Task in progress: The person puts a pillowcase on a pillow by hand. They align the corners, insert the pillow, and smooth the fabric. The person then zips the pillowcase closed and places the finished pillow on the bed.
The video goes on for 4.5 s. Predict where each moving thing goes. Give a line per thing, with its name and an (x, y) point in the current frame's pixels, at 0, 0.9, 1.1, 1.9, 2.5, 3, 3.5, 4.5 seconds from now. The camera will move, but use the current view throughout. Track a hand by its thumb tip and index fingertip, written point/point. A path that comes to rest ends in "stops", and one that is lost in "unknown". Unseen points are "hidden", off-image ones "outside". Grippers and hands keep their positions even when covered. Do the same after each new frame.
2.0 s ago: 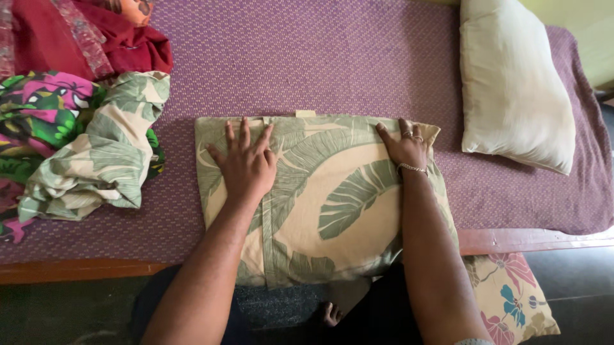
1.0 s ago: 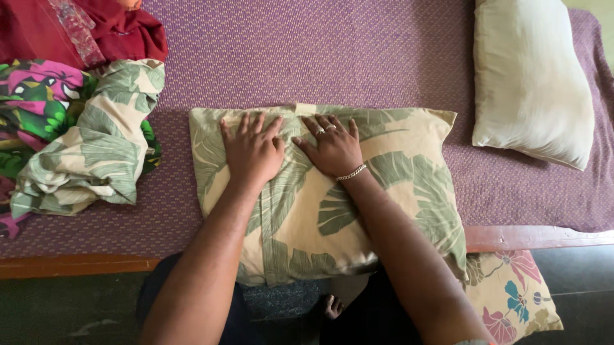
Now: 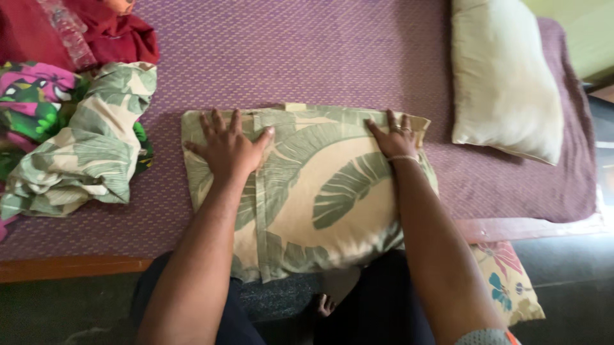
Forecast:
pillow in green leaf-print pillowcase: (312, 189) (321, 192) (326, 191) (314, 181) (320, 165) (319, 165) (313, 160) (310, 154)
left hand: (270, 131)/(234, 110) (310, 179)/(285, 137) (308, 178)/(284, 135) (242, 203)/(212, 190) (234, 180)/(187, 142) (292, 196)/(272, 159) (286, 191)/(268, 156) (301, 202)/(258, 157)
right hand: (366, 123)/(390, 110) (340, 190)/(372, 150) (370, 180)/(417, 148) (395, 167)/(411, 175) (422, 158)/(453, 158) (317, 205)/(349, 152) (332, 205)/(373, 152) (359, 200)/(408, 158)

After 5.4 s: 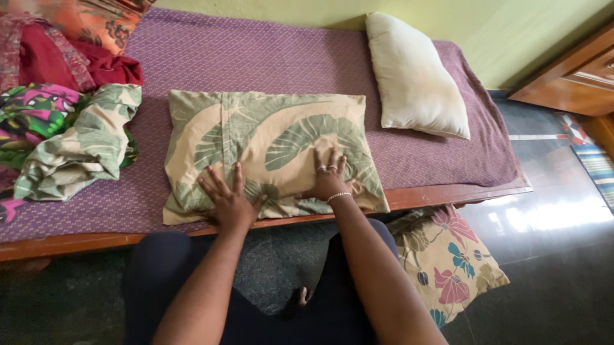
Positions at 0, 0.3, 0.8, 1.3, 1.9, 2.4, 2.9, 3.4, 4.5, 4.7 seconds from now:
left hand: (268, 194)/(237, 162) (267, 189)/(219, 156) (261, 187)/(210, 157) (260, 195)/(209, 159) (254, 203)/(203, 168) (252, 207)/(206, 168) (215, 177)/(178, 179) (180, 152)/(154, 140) (211, 190)/(184, 182) (212, 197)/(183, 189)
right hand: (294, 197)/(322, 147) (319, 183)/(365, 153) (325, 159)/(377, 156) (312, 168)/(357, 143) (264, 204)/(273, 152) (265, 208)/(271, 155) (350, 171)/(365, 165) (376, 143)/(391, 127) (329, 166)/(355, 165) (340, 175)/(360, 166)

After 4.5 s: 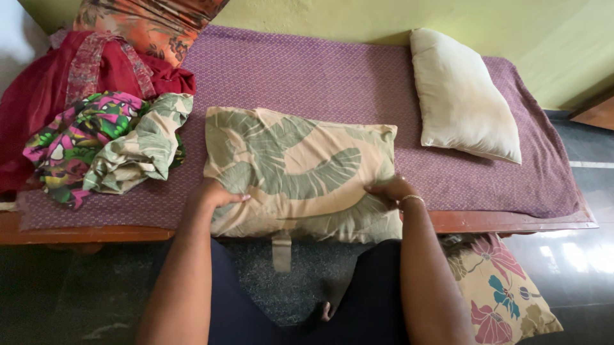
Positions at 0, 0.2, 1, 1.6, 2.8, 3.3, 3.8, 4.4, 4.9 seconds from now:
left hand: (247, 200)/(223, 189) (248, 206)/(222, 196) (295, 155)/(282, 133) (276, 145)/(250, 124) (297, 195)/(271, 160) (291, 191)/(265, 158) (284, 204)/(248, 168) (284, 219)/(242, 176) (293, 225)/(248, 181)
right hand: (364, 188)/(390, 188) (375, 197)/(396, 190) (311, 156)/(321, 138) (338, 140)/(359, 136) (315, 185)/(346, 154) (334, 208)/(366, 173) (339, 214)/(373, 176) (339, 236)/(366, 190) (315, 226)/(359, 188)

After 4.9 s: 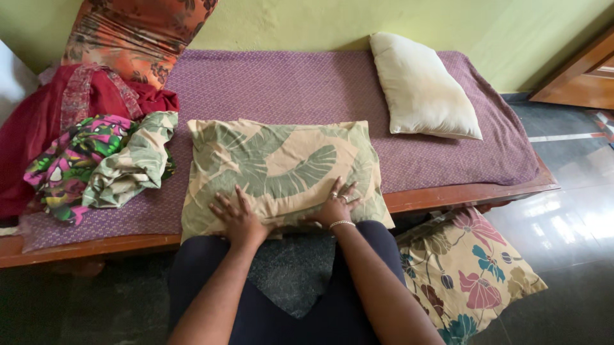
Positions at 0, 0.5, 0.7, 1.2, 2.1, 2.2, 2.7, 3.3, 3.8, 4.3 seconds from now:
pillow in green leaf-print pillowcase: (283, 177) (284, 177) (283, 180) (285, 180) (278, 180) (276, 180) (275, 181) (274, 173) (287, 127) (273, 153)
left hand: (281, 222)/(233, 186) (281, 224)/(235, 188) (280, 223)/(232, 188) (252, 209)/(195, 189) (248, 201)/(199, 188) (249, 200)/(209, 185) (267, 210)/(273, 224) (228, 191)/(235, 189) (196, 146)/(213, 142) (284, 146)/(241, 120)
right hand: (302, 220)/(338, 180) (292, 222)/(335, 181) (296, 221)/(334, 181) (328, 208)/(361, 179) (337, 186)/(369, 181) (338, 185)/(361, 186) (347, 179)/(360, 189) (350, 176)/(344, 182) (340, 181)/(349, 160) (304, 208)/(329, 148)

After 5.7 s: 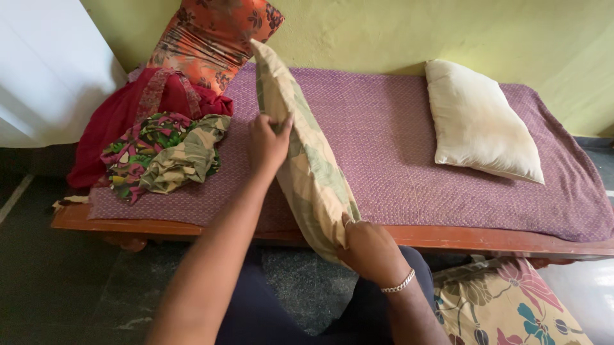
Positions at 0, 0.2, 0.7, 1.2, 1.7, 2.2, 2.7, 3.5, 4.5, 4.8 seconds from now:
pillow in green leaf-print pillowcase: (305, 158) (302, 161) (303, 161) (299, 170) (292, 168) (306, 172) (308, 162) (297, 170) (318, 168) (320, 180)
left hand: (293, 118)/(274, 126) (284, 101)/(268, 104) (271, 87)/(261, 91) (265, 77)/(249, 86) (238, 58)/(237, 60) (268, 59)/(262, 61) (267, 51)/(259, 48) (304, 179)/(258, 162) (272, 155)/(279, 155) (281, 210)/(265, 203)
right hand: (339, 249)/(351, 237) (344, 254)/(353, 246) (359, 246)/(374, 231) (335, 239)/(340, 226) (324, 244)/(338, 180) (348, 245)/(355, 210) (356, 253)/(357, 203) (329, 276)/(324, 213) (415, 190)/(394, 184) (373, 221)/(386, 210)

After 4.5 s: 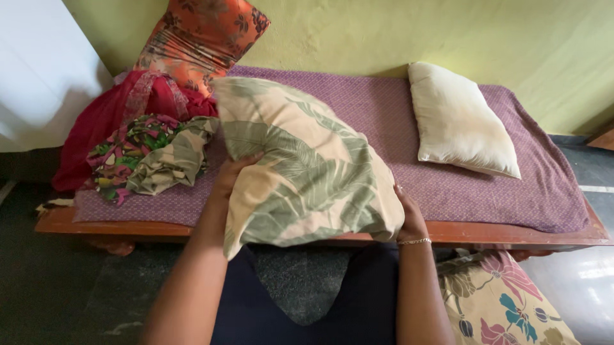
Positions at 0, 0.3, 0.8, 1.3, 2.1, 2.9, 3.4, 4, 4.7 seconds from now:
pillow in green leaf-print pillowcase: (305, 168) (308, 180) (309, 180) (303, 177) (309, 175) (317, 156) (285, 204) (303, 229) (299, 226)
left hand: (260, 155)/(267, 156) (270, 210)/(254, 204) (247, 247)/(248, 208) (250, 236)/(238, 200) (263, 225)/(255, 205) (316, 225)/(292, 192) (307, 244)/(293, 224) (266, 248)/(262, 227) (170, 253)/(160, 247)
right hand: (396, 187)/(377, 183) (358, 219)/(371, 208) (375, 239)/(376, 211) (381, 222)/(384, 209) (372, 207)/(374, 214) (329, 169)/(332, 151) (384, 180)/(374, 171) (400, 241)/(388, 210) (462, 256)/(457, 245)

